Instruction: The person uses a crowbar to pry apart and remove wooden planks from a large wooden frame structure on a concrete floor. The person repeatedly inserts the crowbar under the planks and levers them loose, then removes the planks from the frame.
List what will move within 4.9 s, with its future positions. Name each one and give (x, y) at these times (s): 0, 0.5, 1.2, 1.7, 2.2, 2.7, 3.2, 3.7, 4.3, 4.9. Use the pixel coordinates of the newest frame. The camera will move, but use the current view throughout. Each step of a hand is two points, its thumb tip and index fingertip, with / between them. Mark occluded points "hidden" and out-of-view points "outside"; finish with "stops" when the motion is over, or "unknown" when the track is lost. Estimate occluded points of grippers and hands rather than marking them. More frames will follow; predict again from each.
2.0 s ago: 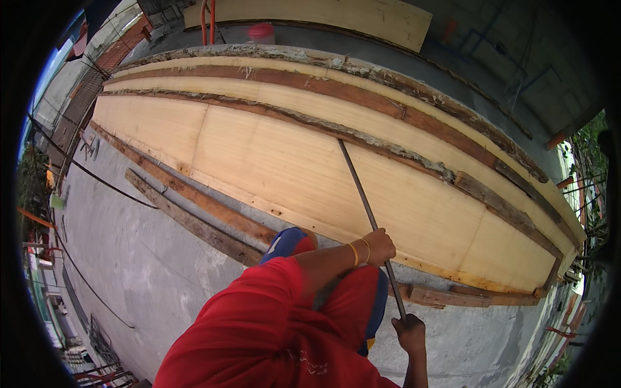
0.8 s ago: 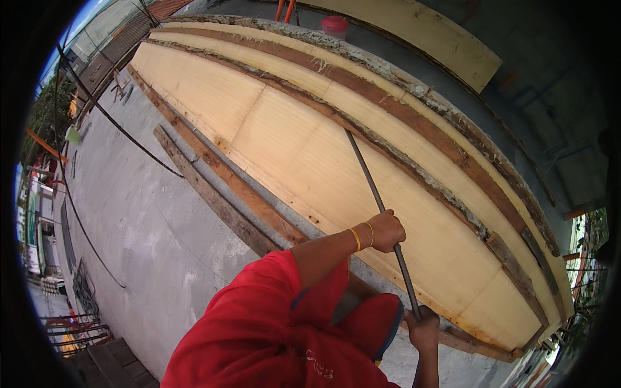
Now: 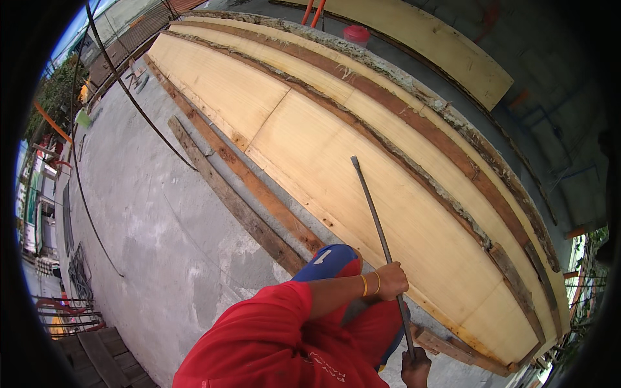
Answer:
long metal crowbar: (386, 250) (352, 179) (356, 161) (325, 128) (348, 194) (318, 145) (336, 171) (359, 175) (445, 369) (433, 355)
left hand: (392, 296)/(392, 292) (369, 215)/(363, 211) (388, 196)/(373, 193) (351, 153)/(340, 154) (367, 230)/(358, 227) (341, 166)/(335, 166) (356, 193)/(349, 190) (376, 199)/(362, 194) (417, 379)/(428, 376) (286, 196)/(281, 198)
right hand: (407, 352)/(409, 353) (377, 268)/(381, 271) (406, 258)/(412, 258) (379, 226)/(383, 226) (374, 300)/(379, 298) (349, 240)/(354, 238) (354, 264)/(359, 264) (394, 268)/(401, 260) outside (370, 384)/(362, 383)

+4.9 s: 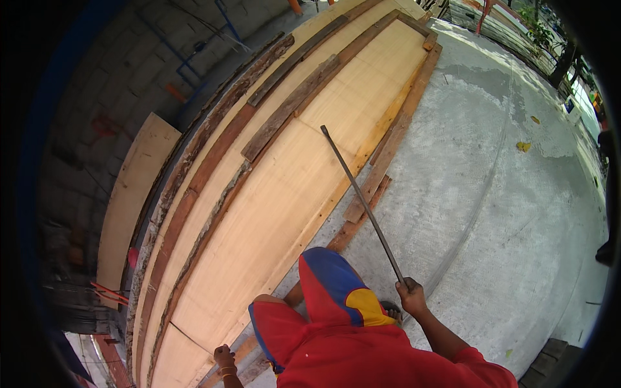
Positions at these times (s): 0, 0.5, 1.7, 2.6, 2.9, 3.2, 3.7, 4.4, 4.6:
long metal crowbar: (366, 204) (343, 169) (340, 145) (368, 153) (366, 123) (360, 80) (351, 142) (307, 223) (295, 210)
left hand: (224, 344)/(227, 347) (238, 346)/(239, 348) (243, 357)/(246, 358) (251, 355)/(255, 357) (250, 358)/(254, 361) (259, 351)/(261, 353) (241, 330)/(241, 333) (310, 226)/(308, 237) (287, 230)/(281, 237)
right hand: (398, 281)/(400, 287) (365, 233)/(365, 238) (349, 201)/(349, 202) (386, 219)/(386, 217) (383, 174)/(382, 178) (390, 95)/(396, 100) (353, 189)/(356, 194) (278, 310)/(276, 308) (297, 194)/(301, 198)

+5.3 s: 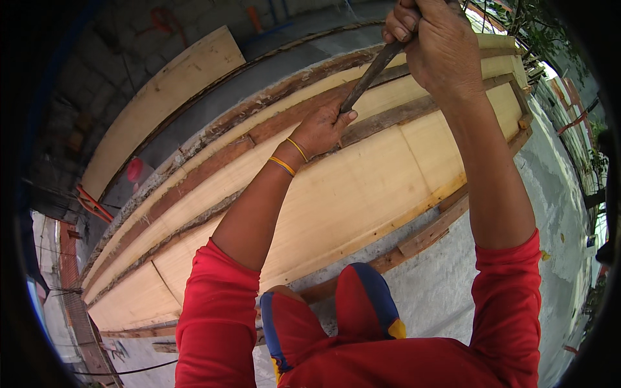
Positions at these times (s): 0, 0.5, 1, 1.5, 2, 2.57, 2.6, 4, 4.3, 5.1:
long metal crowbar: (357, 92) (344, 94) (212, 188) (231, 225) (245, 241) outside outside (486, 197) (488, 172) (486, 168)
left hand: (359, 113)/(347, 117) (351, 123)/(348, 121) (77, 241)/(102, 163) (150, 270)/(166, 284) (173, 289)/(188, 298) (88, 374)/outside (84, 367)/(127, 387) (410, 257)/(405, 238) (410, 260)/(405, 243) (422, 261)/(409, 243)
right hand: outside (282, 30)/(307, 53) (178, 200)/(184, 191) (198, 259)/(201, 252) (222, 269)/(227, 259) (258, 378)/(274, 355) (272, 387)/(288, 363) (486, 261)/(478, 272) (492, 228)/(487, 238) (487, 232)/(482, 237)

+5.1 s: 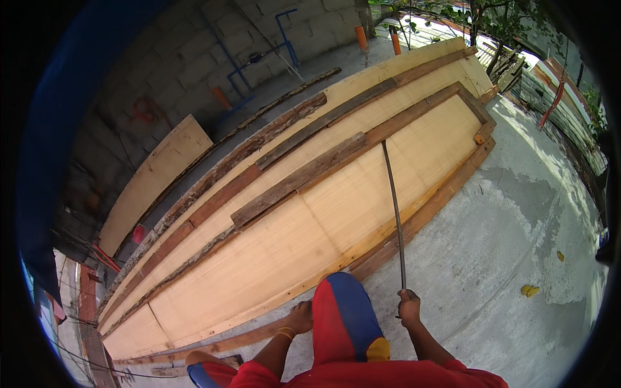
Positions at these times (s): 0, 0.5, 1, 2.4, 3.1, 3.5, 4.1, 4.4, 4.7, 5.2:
long metal crowbar: (398, 218) (417, 178) (402, 214) (401, 204) (417, 218) (424, 165) (444, 182) (456, 137) (469, 107) (453, 147)
L-shaped spliced wooden plank: (332, 159) (332, 159) (335, 161) (338, 152) (338, 152) (345, 145) (347, 144) (353, 137) (355, 115) (364, 72)
left hand: (321, 319)/(313, 303) (263, 219)/(247, 195) (256, 219)/(251, 205) (255, 210)/(239, 204) (251, 207)/(237, 205) (248, 207)/(233, 198) (244, 208)/(231, 201) (239, 203)/(224, 197) (224, 178)/(207, 166) (192, 76)/(169, 74)
right hand: (404, 289)/(399, 295) (469, 178)/(469, 191) (422, 264)/(433, 270) (395, 258)/(398, 260) (411, 294)/(413, 293) (416, 207)/(416, 209) (439, 237)/(441, 233) (460, 169)/(459, 171) (478, 112)/(477, 119) (447, 176)/(449, 177)

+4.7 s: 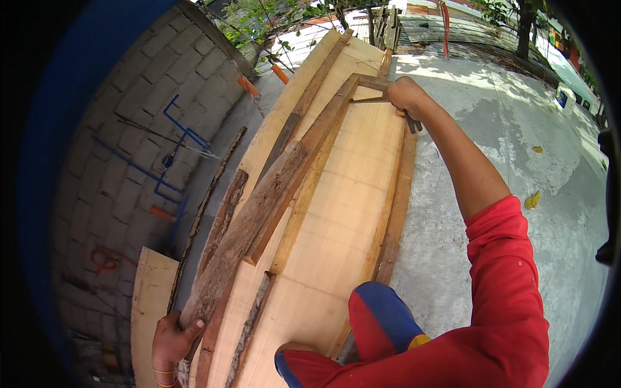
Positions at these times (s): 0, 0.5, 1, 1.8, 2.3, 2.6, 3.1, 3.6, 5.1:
long metal crowbar: (378, 100) (384, 147) (380, 117) (381, 140) (394, 178) (391, 171) (448, 233) (476, 249) (459, 266)
L-shaped spliced wooden plank: (278, 184) (257, 141) (239, 82) (267, 139) (297, 192) (309, 206) (312, 221) (322, 234) (342, 267)
left hand: (203, 323)/(183, 317) (112, 263)/(94, 263) (81, 242)/(64, 244) (142, 272)/(114, 257) (252, 334)/(231, 328) (273, 343)/(255, 337) (284, 335)/(273, 329) (302, 343)/(299, 335) outside/(352, 373)
right hand: (390, 99)/(392, 105) (397, 177)/(399, 176) (377, 129)/(380, 136) (380, 178)/(383, 182) (384, 220)/(385, 226) (381, 209)/(383, 216) (456, 310)/(455, 313) (470, 326)/(475, 324) (337, 367)/(346, 354)

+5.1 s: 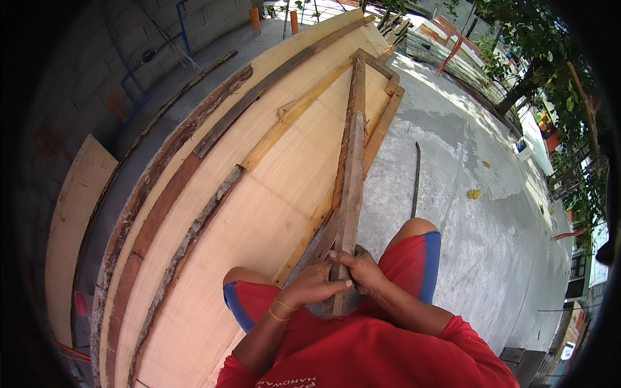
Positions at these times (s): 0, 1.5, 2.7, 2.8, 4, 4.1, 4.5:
L-shaped spliced wooden plank: (353, 150) (418, 156) (485, 201) (483, 202) (458, 200) stops
straight spliced wooden plank: (369, 155) (369, 155) (369, 155) (369, 155) (371, 181) (373, 182) (409, 175)
left hand: (349, 285)/(339, 270) (370, 175)/(376, 186) (436, 207)/(422, 183) (419, 205)/(405, 182) (346, 269)/(329, 256) (353, 267)/(336, 254) (411, 258)/(402, 260)
right hand: (333, 253)/(333, 247) (430, 270)/(432, 255) (459, 302)/(451, 293) (459, 302)/(450, 294) (448, 282)/(455, 277) (438, 268)/(443, 260) (415, 240)/(408, 239)

